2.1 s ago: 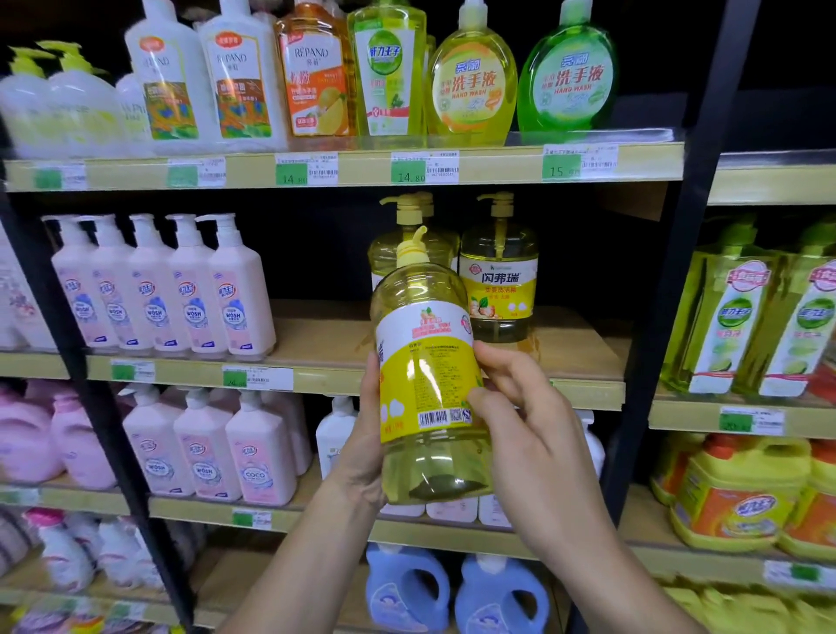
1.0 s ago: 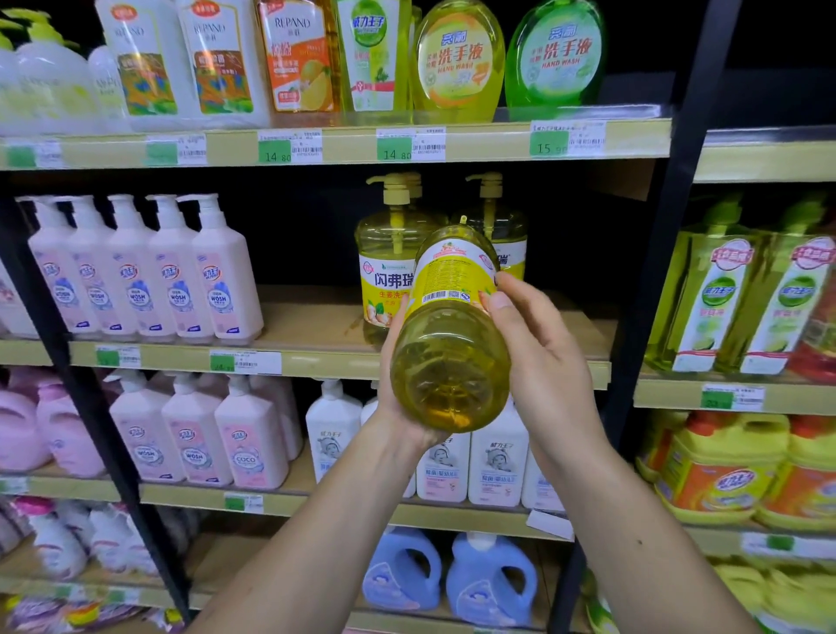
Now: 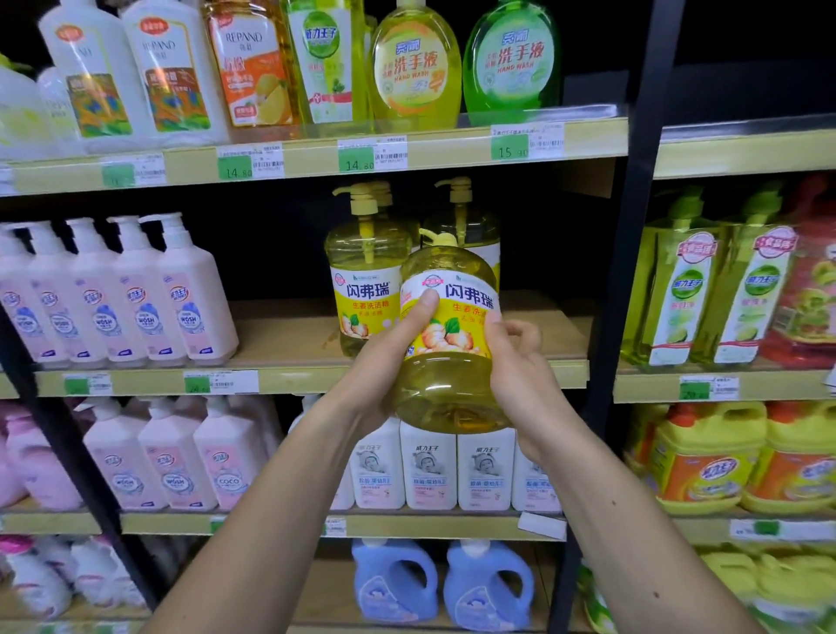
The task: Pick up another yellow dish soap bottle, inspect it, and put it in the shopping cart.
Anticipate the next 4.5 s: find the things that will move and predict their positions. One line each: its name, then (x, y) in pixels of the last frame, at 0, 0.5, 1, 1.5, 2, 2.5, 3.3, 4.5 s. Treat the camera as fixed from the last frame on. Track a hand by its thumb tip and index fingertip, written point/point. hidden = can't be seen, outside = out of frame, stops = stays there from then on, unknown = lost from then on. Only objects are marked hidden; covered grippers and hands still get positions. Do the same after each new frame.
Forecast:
yellow dish soap pump bottle: (449, 333) (462, 328) (477, 341) (440, 334) (400, 344) (384, 305) (483, 267) (473, 276)
yellow dish soap pump bottle: (473, 242) (473, 242) (473, 242) (473, 242) (481, 189) (493, 152) (689, 204) (661, 338)
left hand: (437, 296)/(461, 308) (435, 300)/(462, 307) (487, 336)/(464, 316) (451, 318)/(425, 312) (400, 337)/(386, 317) (402, 322)/(366, 291) (508, 282)/(460, 240) (496, 311)/(490, 302)
right hand: (494, 304)/(494, 320) (485, 314)/(491, 319) (530, 332)/(519, 312) (456, 278)/(497, 254) (450, 292)/(472, 271) (484, 317)/(515, 279) (595, 321)/(634, 262) (558, 413)/(540, 371)

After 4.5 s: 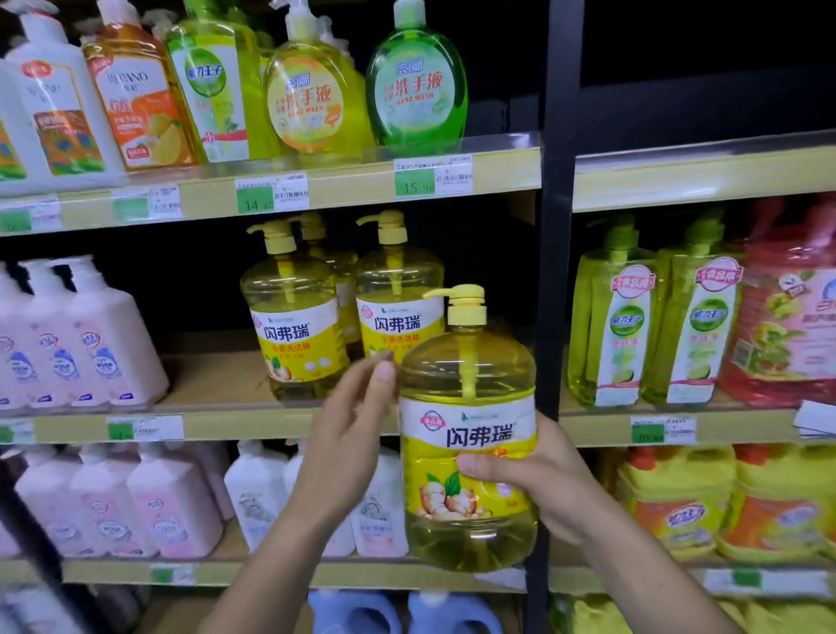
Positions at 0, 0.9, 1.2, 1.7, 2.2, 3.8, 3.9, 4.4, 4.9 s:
yellow dish soap pump bottle: (468, 444) outside outside outside hidden outside hidden (277, 615) outside
left hand: (388, 365)/(398, 349) (381, 540)/(356, 489) (345, 539)/(303, 489) (303, 565)/(270, 503) (277, 467)/(312, 461) (294, 472)/(335, 486) (270, 464)/(347, 471) (236, 544)/(273, 529) (361, 601)/(394, 588)
right hand: (461, 479)/(456, 423) (383, 492)/(375, 481) (330, 528)/(367, 445) (342, 544)/(344, 485) (325, 449)/(319, 448) (296, 456)/(298, 433) (311, 462)/(315, 432) (345, 531)/(337, 497) (480, 617)/(449, 619)

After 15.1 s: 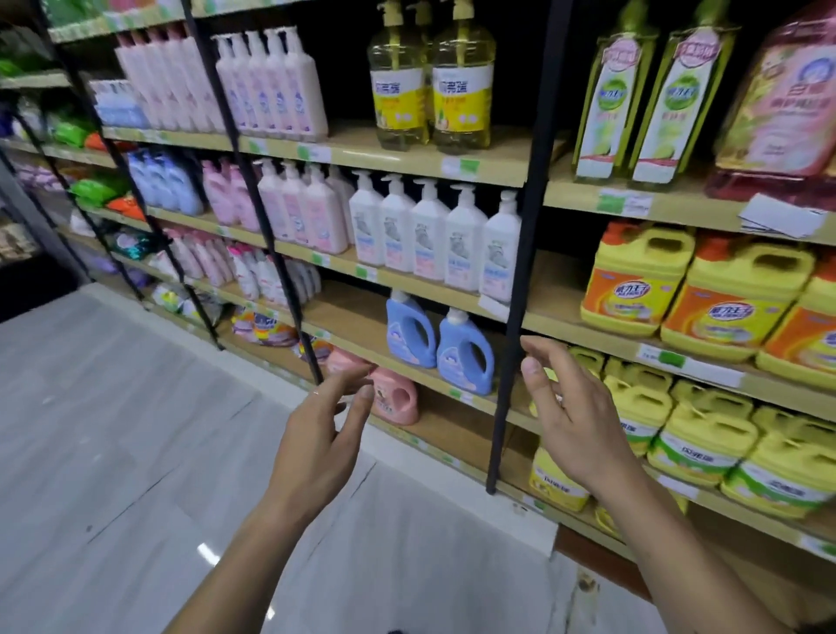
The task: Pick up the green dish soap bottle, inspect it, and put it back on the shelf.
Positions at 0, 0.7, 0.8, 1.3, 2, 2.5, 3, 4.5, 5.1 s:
green dish soap pump bottle: (611, 105) (611, 105) (611, 105) (611, 105) (610, 106) (599, 70) (587, 155) (578, 179) (589, 162)
left hand: (366, 387)/(377, 371) (542, 167)/(549, 161) (571, 128)/(571, 121) (619, 96)/(587, 51) (626, 100)/(616, 72) (608, 49)/(598, 33) (586, 87)/(608, 90) (581, 115)/(594, 104) (570, 92)/(596, 106)
right hand: (529, 362)/(518, 340) (626, 165)/(629, 157) (635, 123)/(637, 115) (621, 22)/outside (623, 39)/outside outside (596, 99)/(644, 54) (588, 130)/(593, 110) (604, 112)/(602, 106)

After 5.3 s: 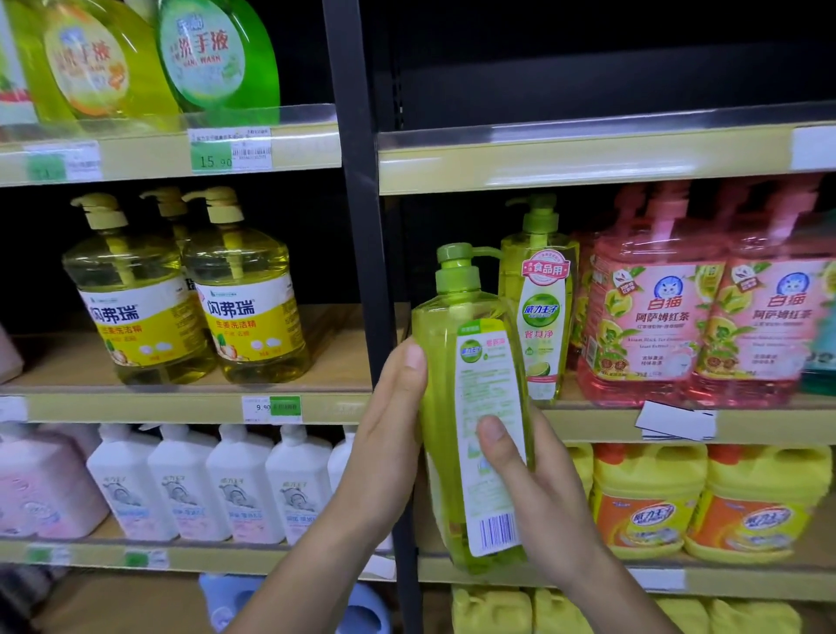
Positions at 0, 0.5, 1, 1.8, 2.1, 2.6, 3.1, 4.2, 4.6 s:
green dish soap pump bottle: (475, 424) (463, 410) (496, 478) (484, 454) (471, 423) (475, 388) (470, 361) (476, 370) (475, 353)
left hand: (425, 346)/(451, 341) (468, 403)/(445, 351) (503, 503)/(474, 407) (481, 386)/(481, 364) (442, 331)/(494, 349) (443, 303)/(473, 328) (426, 293)/(466, 315) (442, 308)/(486, 327) (423, 296)/(462, 317)
right hand: (489, 418)/(476, 374) (459, 442)/(481, 363) (480, 480)/(491, 412) (473, 466)/(470, 406) (512, 387)/(494, 362) (515, 362)/(454, 367) (483, 341)/(456, 347) (499, 340)/(461, 345) (480, 311)/(450, 354)

